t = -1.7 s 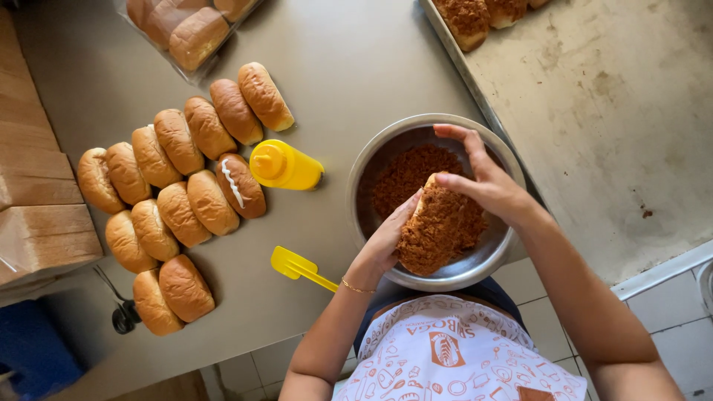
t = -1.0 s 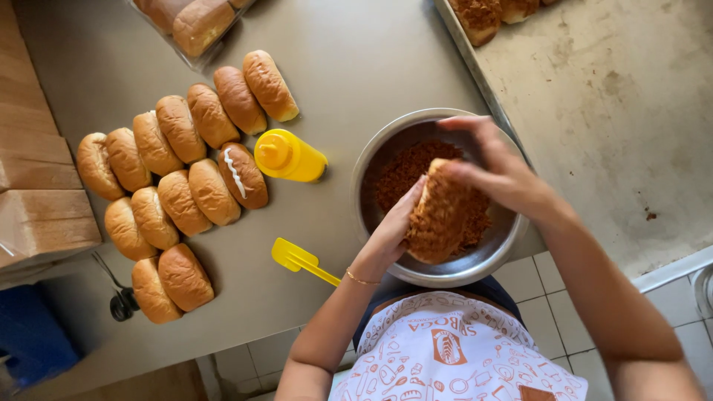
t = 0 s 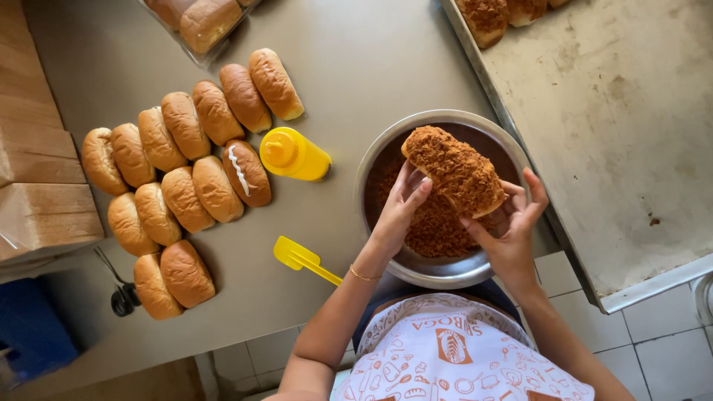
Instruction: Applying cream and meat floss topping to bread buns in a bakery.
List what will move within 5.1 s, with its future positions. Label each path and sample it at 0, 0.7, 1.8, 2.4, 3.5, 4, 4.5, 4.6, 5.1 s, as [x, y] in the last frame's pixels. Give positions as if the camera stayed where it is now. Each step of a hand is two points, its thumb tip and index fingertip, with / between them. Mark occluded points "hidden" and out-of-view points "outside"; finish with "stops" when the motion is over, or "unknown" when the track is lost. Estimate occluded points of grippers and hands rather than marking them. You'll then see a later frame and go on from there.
floss-coated bun: [452, 172] [445, 170] [428, 171] [435, 174] [448, 200] [440, 202] [439, 190] [438, 188] [438, 178]
left hand: [432, 185]/[416, 150] [396, 176]/[420, 143] [384, 180]/[426, 154] [388, 186]/[423, 157] [391, 176]/[426, 166] [387, 156]/[434, 168] [388, 145]/[437, 161] [390, 143]/[436, 158] [387, 143]/[427, 146]
right hand: [457, 224]/[529, 173] [452, 223]/[516, 167] [440, 213]/[490, 165] [421, 189]/[477, 131] [420, 166]/[440, 100] [435, 153]/[449, 95] [427, 193]/[451, 123] [424, 197]/[450, 127] [421, 212]/[448, 144]

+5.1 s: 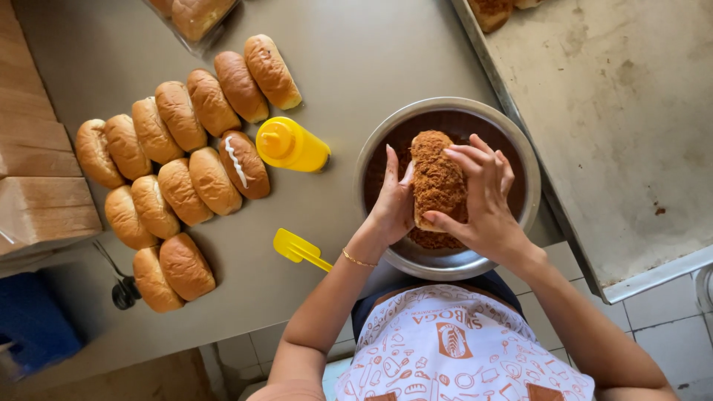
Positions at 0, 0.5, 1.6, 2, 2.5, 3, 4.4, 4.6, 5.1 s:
floss-coated bun: [438, 180] [437, 175] [445, 216] [441, 204] [440, 205] [438, 209] [429, 201] [431, 202] [424, 194]
left hand: [385, 144]/[428, 146] [393, 169]/[427, 145] [433, 188]/[453, 203] [420, 180]/[445, 183] [421, 186]/[442, 176] [419, 188]/[441, 176] [395, 191]/[408, 175] [397, 195]/[409, 178] [399, 193]/[408, 171]
right hand: [420, 217]/[448, 147] [440, 226]/[498, 175] [498, 218]/[466, 147] [475, 198]/[461, 165] [456, 208]/[439, 170] [445, 215]/[429, 178] [442, 236]/[427, 180] [436, 254]/[425, 198] [458, 255]/[490, 216]

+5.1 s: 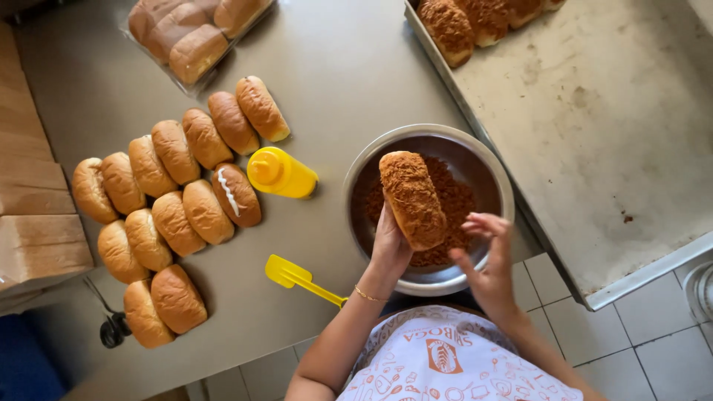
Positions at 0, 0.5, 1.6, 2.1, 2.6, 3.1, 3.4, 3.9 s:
floss-coated bun: [412, 200] [431, 198] [482, 199] [591, 140] [596, 97] [598, 38] [586, 11] [567, 5]
left hand: [388, 200]/[396, 181] [404, 205]/[394, 178] [470, 220]/[481, 173] [599, 126]/[610, 99] [608, 86]/[609, 65] [620, 55]/[627, 42] [614, 45]/[620, 31] [609, 43]/[613, 29]
right hand: [446, 251]/[472, 212] [441, 252]/[491, 217] [521, 240]/[579, 195] [637, 163]/outside [649, 107]/outside [648, 46]/outside [636, 18]/outside [615, 13]/outside

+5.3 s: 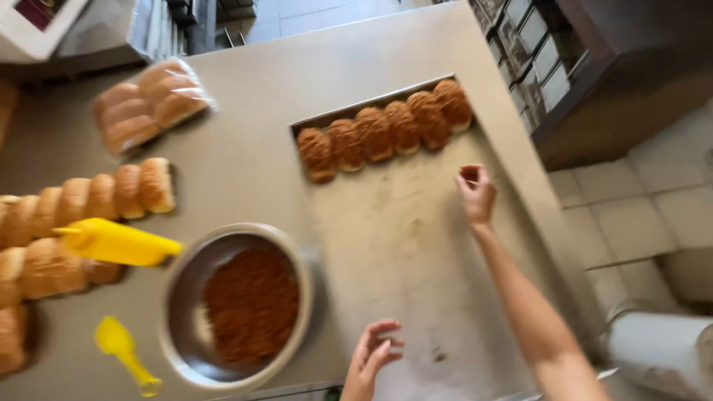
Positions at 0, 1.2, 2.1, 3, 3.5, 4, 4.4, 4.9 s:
bun with white cream: [100, 271] [100, 271] [100, 271] [100, 271] [100, 271] [100, 271] [148, 233] [186, 351]
left hand: [388, 342]/[392, 320] [481, 235]/[477, 220] [473, 236]/[468, 223] [423, 283]/[414, 264] [258, 385]/[238, 364] outside outside [158, 365]/[191, 325]
right hand: [457, 176]/[462, 167] [485, 122]/[487, 119] [490, 130]/[490, 118] [429, 138]/[427, 128] [279, 317]/[253, 298] [156, 260]/[162, 221] [168, 245]/[189, 211] [220, 380]/[235, 305]

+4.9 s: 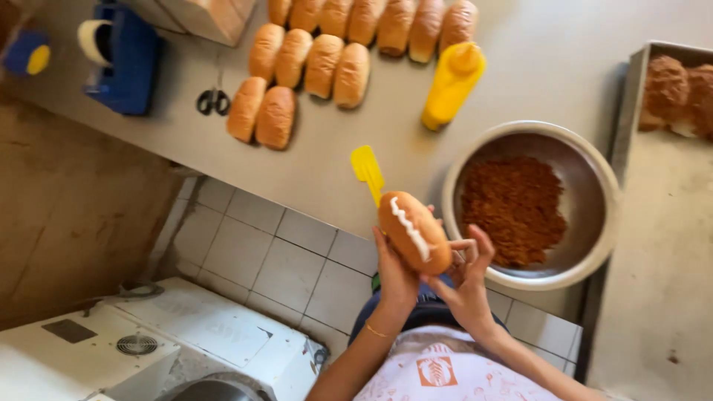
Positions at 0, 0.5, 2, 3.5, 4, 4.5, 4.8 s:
bun with white cream: [414, 233] [382, 240] [381, 232] [374, 232] [374, 229] [369, 236] [372, 239]
yellow plastic spatula: [371, 178] [371, 178] [403, 219] [400, 210] [407, 217] [407, 239] [405, 219]
left hand: [368, 223]/[399, 205] [353, 232]/[380, 215] [331, 224]/[371, 204] [318, 212]/[361, 201] [322, 213]/[364, 201] [323, 215]/[366, 204] [316, 208]/[368, 207]
right hand: [424, 276]/[478, 223] [449, 213]/[448, 184] [433, 214]/[416, 204] [432, 212]/[406, 204] [443, 222]/[413, 211] [440, 236]/[412, 228] [439, 226]/[412, 212]

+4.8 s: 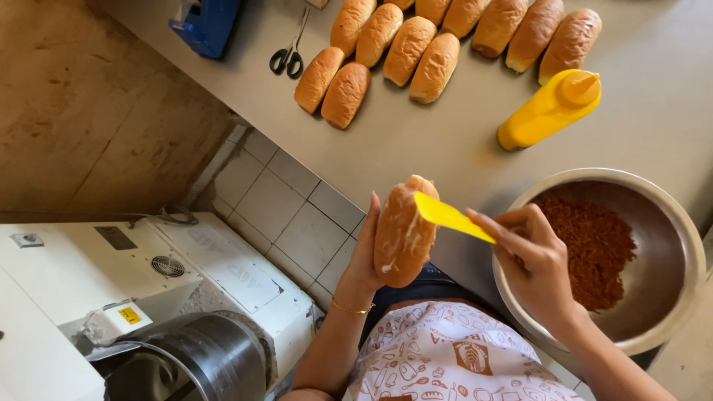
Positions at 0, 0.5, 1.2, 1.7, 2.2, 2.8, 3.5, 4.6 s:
bun with white cream: [405, 232] [411, 219] [404, 211] [407, 216] [411, 209] [406, 218] [409, 219] [406, 231]
yellow plastic spatula: [469, 226] [462, 226] [460, 254] [462, 224] [446, 242] [461, 217] [454, 241] [446, 244]
left hand: [369, 184]/[422, 200] [368, 186]/[420, 192] [357, 190]/[406, 173] [363, 188]/[414, 181] [384, 178]/[422, 186] [389, 184]/[427, 204] [398, 191]/[424, 207] [395, 200]/[421, 217]
right hand: [492, 242]/[472, 221] [486, 245]/[463, 223] [491, 255]/[458, 241] [488, 243]/[463, 222] [466, 244]/[448, 230] [488, 216]/[456, 200] [471, 229]/[454, 225] [474, 235]/[446, 226]

